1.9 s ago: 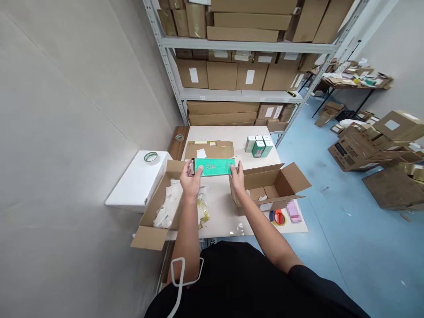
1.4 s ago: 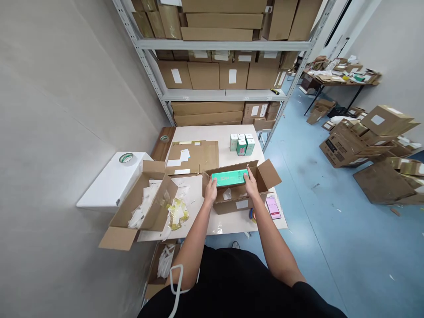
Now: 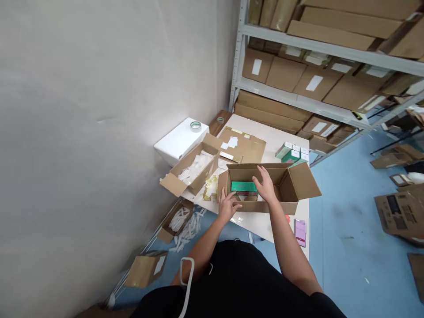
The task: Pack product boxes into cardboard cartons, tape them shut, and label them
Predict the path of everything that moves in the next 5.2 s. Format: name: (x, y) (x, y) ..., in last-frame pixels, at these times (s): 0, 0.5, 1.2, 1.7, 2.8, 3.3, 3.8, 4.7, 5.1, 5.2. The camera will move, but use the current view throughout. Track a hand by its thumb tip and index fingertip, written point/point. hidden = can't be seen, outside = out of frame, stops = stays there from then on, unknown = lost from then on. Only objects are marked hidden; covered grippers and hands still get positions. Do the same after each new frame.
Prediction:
green product box: (244, 187) (215, 201) (197, 221) (195, 220) (228, 205) (261, 184) (268, 184) stops
brown cardboard carton: (260, 187) (223, 196) (210, 212) (209, 211) (241, 204) (268, 188) (267, 190) (265, 188) stops
white paper filler scrap: hidden hidden hidden (183, 173) (227, 199) (256, 180) (263, 182) stops
left hand: (241, 206)/(238, 206) (220, 222)/(217, 224) (208, 247)/(206, 253) (206, 244)/(203, 249) (223, 222)/(219, 222) (242, 197)/(240, 194) (231, 178)/(222, 166) (243, 170)/(244, 158) (242, 177)/(244, 170) (234, 184)/(241, 176)
right hand: (254, 177)/(257, 166) (212, 168)/(209, 161) unknown

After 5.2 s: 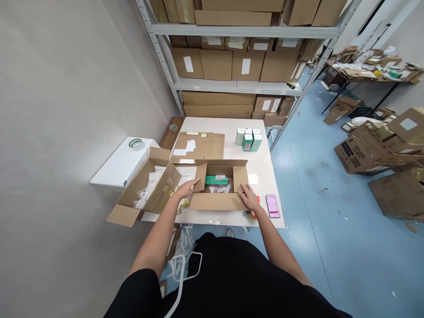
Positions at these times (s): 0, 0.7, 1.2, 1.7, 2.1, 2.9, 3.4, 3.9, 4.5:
brown cardboard carton: (219, 185) (221, 183) (222, 182) (221, 181) (221, 181) (220, 180) (219, 181) (218, 181) (214, 177)
orange and blue tape dispenser: (256, 205) (256, 205) (256, 205) (256, 205) (256, 205) (257, 202) (231, 173) (226, 178) (218, 175)
left hand: (194, 190)/(200, 179) (199, 191)/(199, 188) (202, 186)/(192, 173) (228, 189)/(220, 176) (227, 190)/(219, 178) (224, 192)/(218, 178) (225, 192)/(219, 178) (219, 185)/(217, 173) (216, 166)/(217, 169)
right hand: (240, 192)/(240, 185) (255, 183)/(249, 179) (243, 188)/(254, 181) (241, 186)/(254, 179) (249, 191)/(257, 187) (250, 200)/(253, 196) (230, 178)/(231, 173) (224, 183)/(224, 176) (218, 181)/(220, 177)

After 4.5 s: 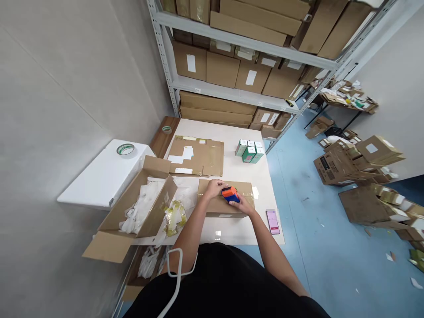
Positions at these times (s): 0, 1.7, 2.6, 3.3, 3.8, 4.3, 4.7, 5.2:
brown cardboard carton: (225, 197) (227, 198) (229, 199) (231, 198) (237, 198) (230, 196) (221, 195) (212, 198)
orange and blue tape dispenser: (231, 195) (217, 194) (240, 195) (283, 199) (282, 200) (278, 201) (255, 200) (214, 197)
left hand: (228, 185)/(227, 187) (197, 195)/(196, 196) (206, 192)/(202, 190) (210, 191)/(208, 189) (219, 187)/(211, 189) (210, 187)/(204, 191) (192, 189)/(188, 186) (204, 181)/(201, 178)
right hand: (230, 202)/(229, 195) (219, 192)/(229, 195) (233, 192)/(240, 190) (276, 197)/(283, 200) (275, 198)/(280, 201) (274, 198)/(281, 205) (255, 195)/(263, 202) (216, 187)/(225, 192)

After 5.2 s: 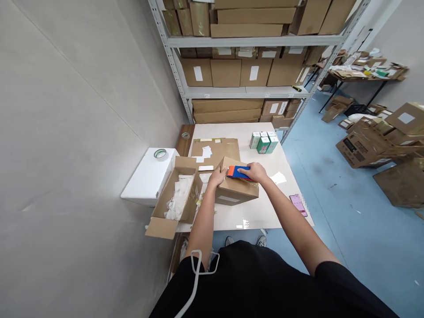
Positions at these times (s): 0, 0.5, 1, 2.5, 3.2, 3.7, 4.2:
brown cardboard carton: (235, 182) (248, 185) (260, 188) (248, 184) (244, 187) (259, 190) (258, 190)
orange and blue tape dispenser: (239, 173) (248, 174) (259, 179) (275, 182) (237, 182) (249, 186) (273, 184)
right hand: (239, 170)/(246, 174) (246, 171)/(254, 169) (256, 177)/(265, 176) (276, 178)/(284, 184) (236, 180)/(243, 181) (248, 185)/(255, 183) (272, 182)/(279, 182)

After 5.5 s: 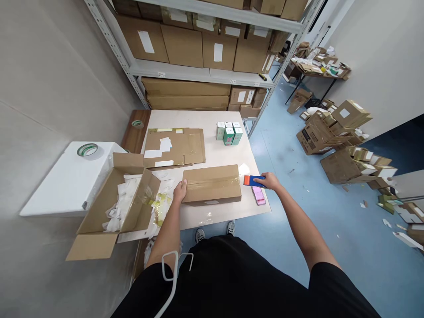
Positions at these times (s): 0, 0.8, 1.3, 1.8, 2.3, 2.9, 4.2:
brown cardboard carton: (211, 185) (207, 180) (198, 184) (214, 185) (214, 183) (213, 182) (210, 181)
orange and blue tape dispenser: (254, 181) (222, 172) (194, 173) (208, 173) (226, 173) (252, 177) (245, 195)
left hand: (186, 179)/(187, 183) (174, 186)/(176, 188) (178, 171)/(177, 168) (195, 172)/(196, 170) stops
right hand: (254, 179)/(262, 183) (217, 170)/(229, 174) (187, 172)/(199, 173) (201, 173)/(212, 169) (222, 171)/(232, 172) (253, 176)/(262, 179) (238, 179)/(240, 174)

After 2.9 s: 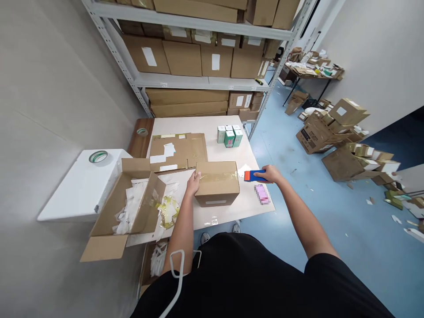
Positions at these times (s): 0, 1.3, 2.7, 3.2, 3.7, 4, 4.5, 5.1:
brown cardboard carton: (217, 183) (214, 182) (214, 170) stops
orange and blue tape dispenser: (254, 176) (248, 194) stops
left hand: (199, 172)/(200, 170) (199, 172)/(200, 171) (206, 181)/(207, 172) (221, 179)/(215, 170) stops
right hand: (255, 174)/(264, 176) (241, 178)/(243, 173) (231, 180)/(239, 170) (244, 179)/(246, 175) (242, 179)/(241, 176) (243, 175)/(245, 174) (248, 173)/(250, 172) (251, 172)/(250, 169)

